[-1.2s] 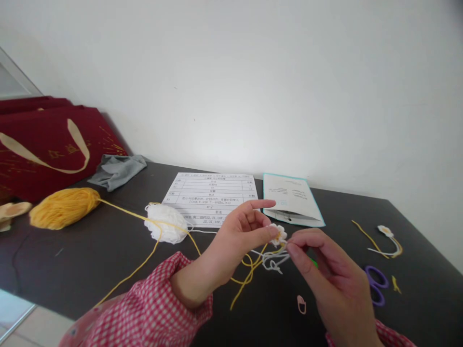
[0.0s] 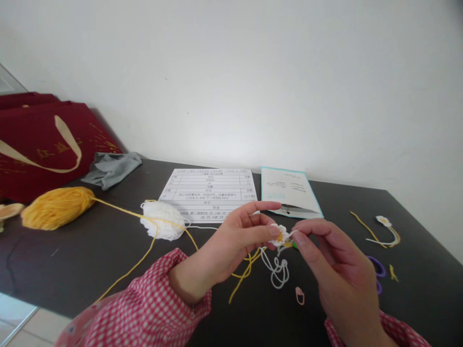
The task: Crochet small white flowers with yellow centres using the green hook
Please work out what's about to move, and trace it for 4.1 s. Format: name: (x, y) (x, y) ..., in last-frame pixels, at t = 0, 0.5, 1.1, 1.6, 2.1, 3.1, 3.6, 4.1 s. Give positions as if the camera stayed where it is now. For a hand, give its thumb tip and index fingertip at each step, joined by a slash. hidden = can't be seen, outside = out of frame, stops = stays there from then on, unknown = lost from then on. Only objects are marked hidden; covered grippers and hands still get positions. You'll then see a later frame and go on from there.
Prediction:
white crochet flower with yellow centre: (280, 235) (281, 235) (278, 226) (273, 227) (275, 235) (259, 219) (272, 226) (273, 226)
left hand: (286, 232)/(283, 207) (289, 234)/(283, 206) (283, 224)/(276, 198) (280, 227)/(275, 202) (285, 235)/(283, 206) (265, 220)/(275, 198) (278, 224)/(274, 198) (276, 224)/(276, 199)
right hand: (295, 234)/(294, 237) (305, 235)/(303, 239) (292, 253)/(287, 255) (299, 247)/(294, 251) (295, 230)/(295, 231) (309, 218)/(309, 225) (285, 227)/(277, 227) (285, 230)/(287, 243)

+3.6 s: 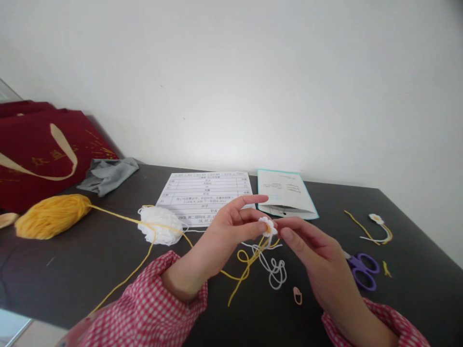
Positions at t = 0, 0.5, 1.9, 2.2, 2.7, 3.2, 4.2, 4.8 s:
left hand: (273, 225)/(269, 200) (271, 225)/(271, 200) (274, 222)/(263, 197) (273, 220)/(260, 194) (272, 220)/(261, 197) (275, 223)/(271, 223) (274, 230)/(273, 238) (274, 231)/(275, 237)
right hand: (281, 228)/(273, 228) (281, 231)/(282, 243) (278, 231)/(276, 238) (274, 234)/(275, 238) (273, 232)/(266, 224) (275, 235)/(273, 234) (285, 243)/(278, 245) (301, 250)/(297, 252)

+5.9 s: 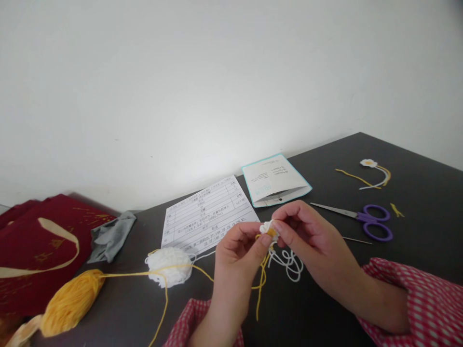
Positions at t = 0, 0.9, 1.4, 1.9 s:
white crochet flower with yellow centre: (269, 231) (259, 230) stops
green crochet hook: hidden (307, 230) (312, 230) (341, 183)
left hand: (275, 234)/(268, 230) (262, 228)/(259, 227) (259, 227)/(258, 223) (256, 223)/(256, 221)
right hand: (275, 223)/(275, 229) (312, 222)/(314, 222) (331, 237)/(320, 235) (347, 176)/(334, 190)

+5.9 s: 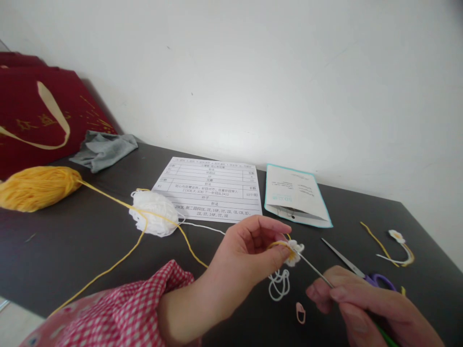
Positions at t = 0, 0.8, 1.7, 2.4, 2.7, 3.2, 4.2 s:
white crochet flower with yellow centre: (291, 253) (291, 256) (288, 255) (288, 255) (287, 256) (287, 257) (299, 267)
green crochet hook: hidden (378, 310) (377, 297) (378, 299) (377, 299) (376, 299) (339, 293)
left hand: (301, 247)/(292, 233) (300, 247)/(293, 242) (297, 244)/(293, 240) (298, 243)/(292, 243) (297, 242)/(292, 242) (297, 243)/(292, 242) (312, 262)/(302, 243)

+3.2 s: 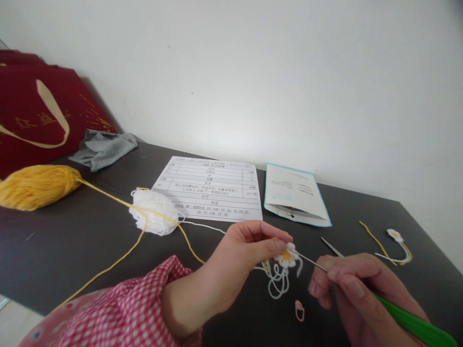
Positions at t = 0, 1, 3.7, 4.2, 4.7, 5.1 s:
white crochet flower with yellow centre: (287, 255) (298, 265) (293, 252) (293, 253) (292, 255) (299, 272)
green crochet hook: (373, 296) (337, 290) hidden hidden hidden (337, 292)
left hand: (296, 241)/(291, 241) (310, 260)/(300, 241) (299, 248)/(291, 234) (301, 248)/(293, 240) (299, 243)/(292, 239) (311, 264)/(302, 254)
right hand: (346, 277)/(335, 286) (305, 279)/(302, 270) unknown

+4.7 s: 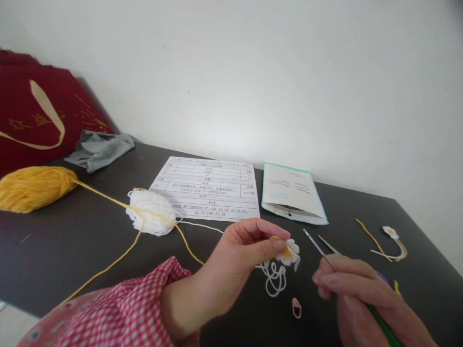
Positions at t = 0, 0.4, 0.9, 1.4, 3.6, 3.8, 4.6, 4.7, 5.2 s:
white crochet flower with yellow centre: (288, 253) (295, 270) (300, 277) (301, 277) (288, 255) stops
green crochet hook: hidden (333, 289) (339, 284) (342, 287) (341, 304) (342, 303) (344, 309) (344, 311) (347, 308)
left hand: (294, 241)/(288, 237) (306, 261)/(298, 252) (310, 269)/(303, 252) (310, 270)/(299, 254) (292, 245)/(287, 224) (294, 249)/(289, 227) (291, 244)/(286, 224) stops

